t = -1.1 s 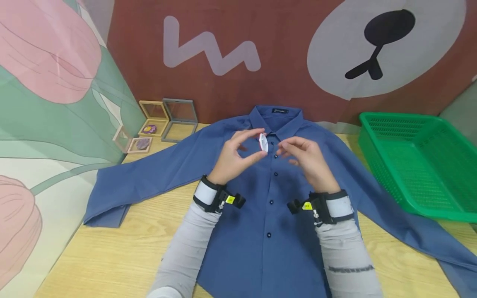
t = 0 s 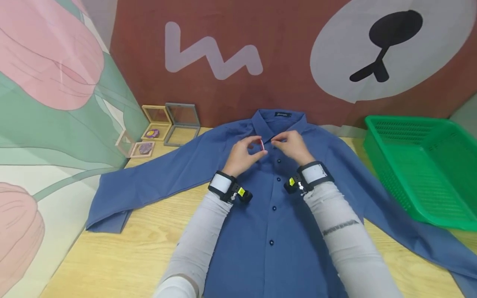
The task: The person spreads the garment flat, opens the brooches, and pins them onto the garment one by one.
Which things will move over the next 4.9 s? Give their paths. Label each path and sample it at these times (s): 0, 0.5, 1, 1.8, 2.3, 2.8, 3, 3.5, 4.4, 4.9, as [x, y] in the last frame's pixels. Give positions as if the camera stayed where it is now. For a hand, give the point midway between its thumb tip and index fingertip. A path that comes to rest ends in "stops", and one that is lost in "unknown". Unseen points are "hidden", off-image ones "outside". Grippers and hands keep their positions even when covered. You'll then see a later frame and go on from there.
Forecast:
right hand: [274, 141] [271, 149] [271, 148] [269, 152] [269, 153] [269, 154] [269, 154] [268, 155] [270, 148] [268, 147]

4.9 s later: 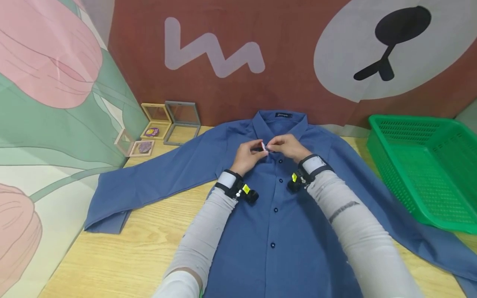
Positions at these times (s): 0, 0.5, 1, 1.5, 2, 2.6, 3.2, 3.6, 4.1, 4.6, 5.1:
red round badge brooch: [263, 147] [263, 148] [263, 149] [263, 148] [267, 150] [269, 154] [271, 153] [270, 151] stops
left hand: [267, 145] [267, 147] [267, 148] [268, 148] [270, 148] [274, 156] [274, 155] [273, 154] [259, 155] [242, 172] [241, 176]
right hand: [270, 146] [268, 148] [268, 149] [268, 148] [270, 149] [295, 152] [295, 152] [296, 153] [292, 167] [288, 190] [289, 191]

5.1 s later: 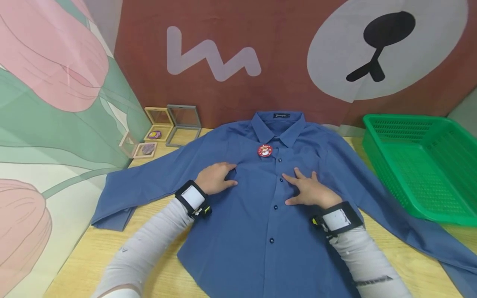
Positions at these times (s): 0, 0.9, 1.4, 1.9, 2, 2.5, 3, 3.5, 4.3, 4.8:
left hand: [240, 175] [214, 155] [193, 147] [165, 139] [161, 139] [153, 141] [151, 147] [150, 151] [151, 149] [153, 147]

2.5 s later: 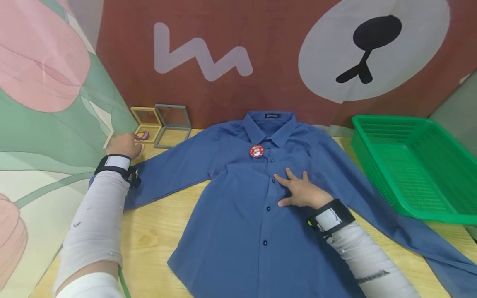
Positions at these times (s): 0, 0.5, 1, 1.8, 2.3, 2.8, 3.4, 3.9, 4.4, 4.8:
lilac round badge brooch: [135, 151] [135, 151] [138, 149] [137, 147] [138, 147] [158, 146] [180, 150] [216, 161] [250, 171] [263, 174]
left hand: [140, 142] [137, 149] [137, 153] [138, 150] [141, 149] [161, 148] [183, 149] [219, 158] [254, 167] [268, 171]

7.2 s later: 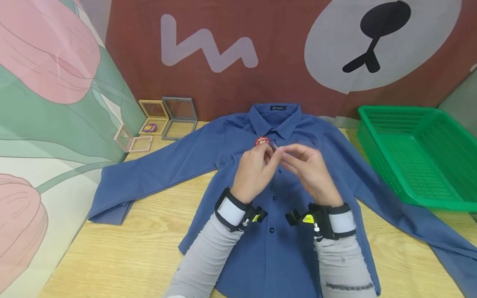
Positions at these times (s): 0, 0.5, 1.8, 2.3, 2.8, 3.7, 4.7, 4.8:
left hand: [280, 155] [274, 157] [265, 149] [266, 152] [268, 156] [276, 159] [275, 155] [275, 153]
right hand: [282, 152] [281, 151] [275, 158] [277, 157] [281, 154] stops

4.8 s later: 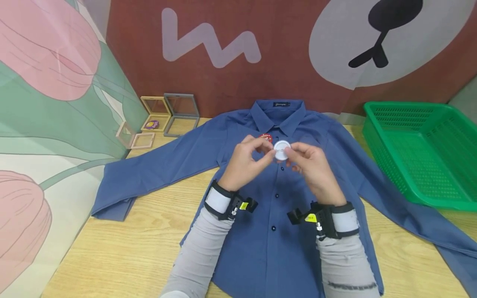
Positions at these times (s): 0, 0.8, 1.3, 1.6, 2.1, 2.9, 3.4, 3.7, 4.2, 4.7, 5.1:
lilac round badge brooch: [282, 150] [277, 147] [262, 134] [254, 124] [247, 117] [247, 132] [247, 138] stops
left hand: [277, 151] [280, 147] [265, 132] [257, 123] [250, 117] [251, 133] [252, 141] stops
right hand: [285, 149] [281, 147] [277, 129] [272, 117] [257, 126] [255, 142] [257, 141] stops

